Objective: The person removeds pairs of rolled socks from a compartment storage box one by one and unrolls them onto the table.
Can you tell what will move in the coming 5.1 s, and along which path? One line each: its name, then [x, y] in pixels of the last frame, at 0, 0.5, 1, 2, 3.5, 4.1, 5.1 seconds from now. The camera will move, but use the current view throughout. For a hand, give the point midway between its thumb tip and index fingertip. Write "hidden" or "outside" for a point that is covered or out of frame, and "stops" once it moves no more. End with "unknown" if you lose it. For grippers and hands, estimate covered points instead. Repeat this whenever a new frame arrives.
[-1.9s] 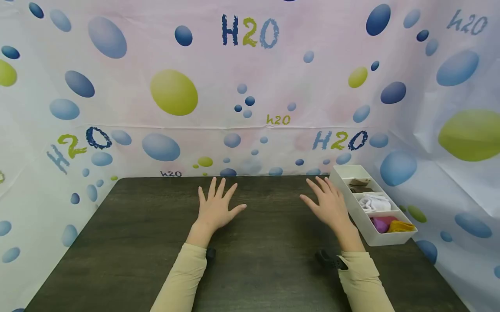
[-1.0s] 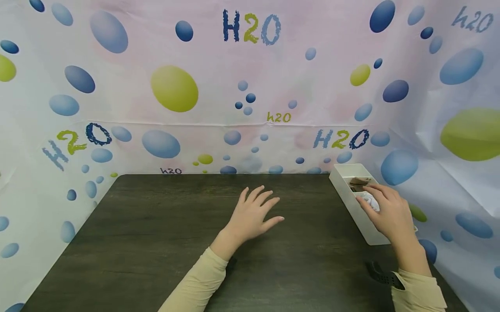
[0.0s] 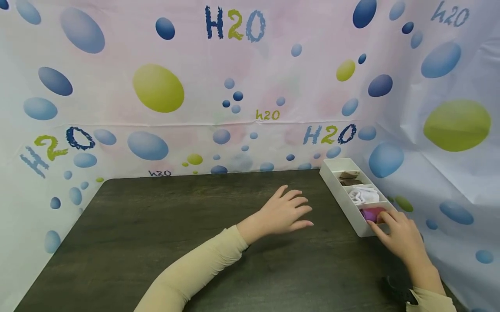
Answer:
magenta sock with yellow cuff: [373, 215] [373, 215] [373, 215] [380, 211] [384, 208] [384, 198] [358, 202]
left hand: [311, 218] [340, 212] [362, 213] [371, 214] [374, 212] [370, 200] [347, 203]
right hand: [374, 224] [379, 226] [384, 227] [380, 223] [380, 222] [384, 224] [384, 225]

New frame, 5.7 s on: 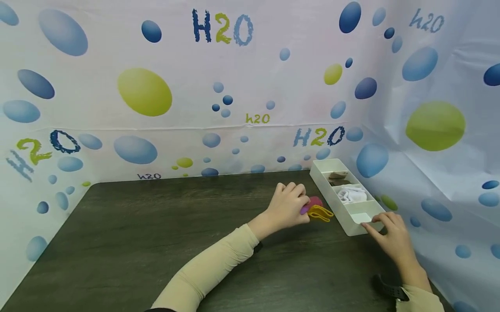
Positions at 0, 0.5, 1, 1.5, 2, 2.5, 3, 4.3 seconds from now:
magenta sock with yellow cuff: [316, 209] [291, 211] [260, 213] [241, 219] [231, 221] [230, 227] stops
left hand: [307, 209] [282, 213] [251, 215] [231, 220] [221, 222] [219, 222] [218, 219] [226, 216]
right hand: [368, 225] [369, 227] [370, 227] [368, 226] [360, 223] [325, 214] [286, 217] [238, 254]

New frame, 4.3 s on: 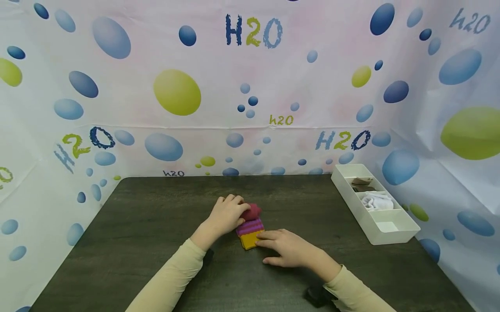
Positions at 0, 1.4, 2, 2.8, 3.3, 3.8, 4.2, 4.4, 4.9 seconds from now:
magenta sock with yellow cuff: [251, 225] [251, 219] [248, 214] stops
left hand: [247, 215] [254, 194] [245, 182] [235, 177] [239, 186] [239, 186] [240, 187] [239, 188] [242, 200]

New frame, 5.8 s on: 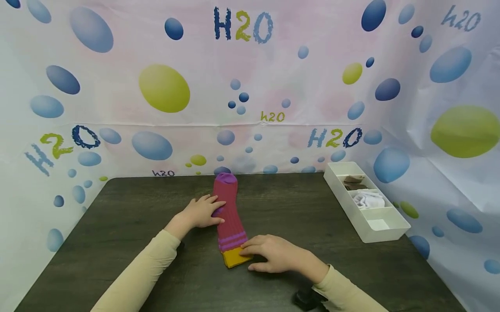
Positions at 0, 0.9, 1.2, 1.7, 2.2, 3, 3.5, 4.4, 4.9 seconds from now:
magenta sock with yellow cuff: [229, 220] [223, 222] [217, 224] [214, 226] [212, 224] [203, 221] [195, 225] [160, 232] [135, 239]
left hand: [224, 212] [214, 235] [213, 243] [215, 251] [208, 252] [179, 267] [169, 266] [138, 285] [111, 296]
right hand: [243, 262] [256, 240] [258, 229] [251, 215] [244, 205] [231, 194] [216, 197] [183, 201] [159, 206]

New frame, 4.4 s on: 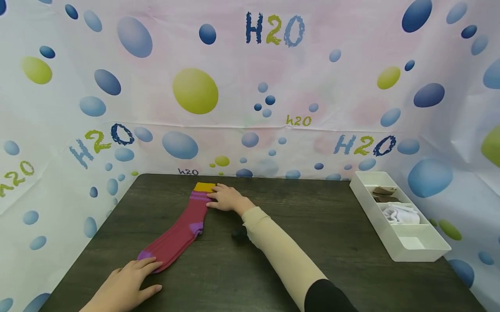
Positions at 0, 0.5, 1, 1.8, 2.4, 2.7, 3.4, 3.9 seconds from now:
magenta sock with yellow cuff: [184, 229] [161, 233] [151, 230] [148, 225] [148, 225] [148, 223] [150, 223] [150, 218]
left hand: [162, 277] [137, 285] [128, 280] [113, 261] [112, 262] [114, 259] [107, 253] [99, 255]
right hand: [205, 200] [184, 203] [172, 199] [173, 188] [172, 188] [171, 189] [169, 184] [170, 179]

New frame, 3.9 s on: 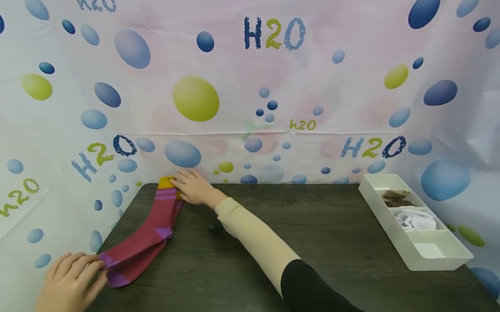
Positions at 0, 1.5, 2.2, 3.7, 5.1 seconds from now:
magenta sock with yellow cuff: [152, 231] [183, 237] [187, 241] [190, 246] [190, 246]
left hand: [101, 272] [146, 279] [159, 288] [170, 259] [244, 210]
right hand: [173, 188] [203, 193] [202, 202] [220, 206] [328, 228]

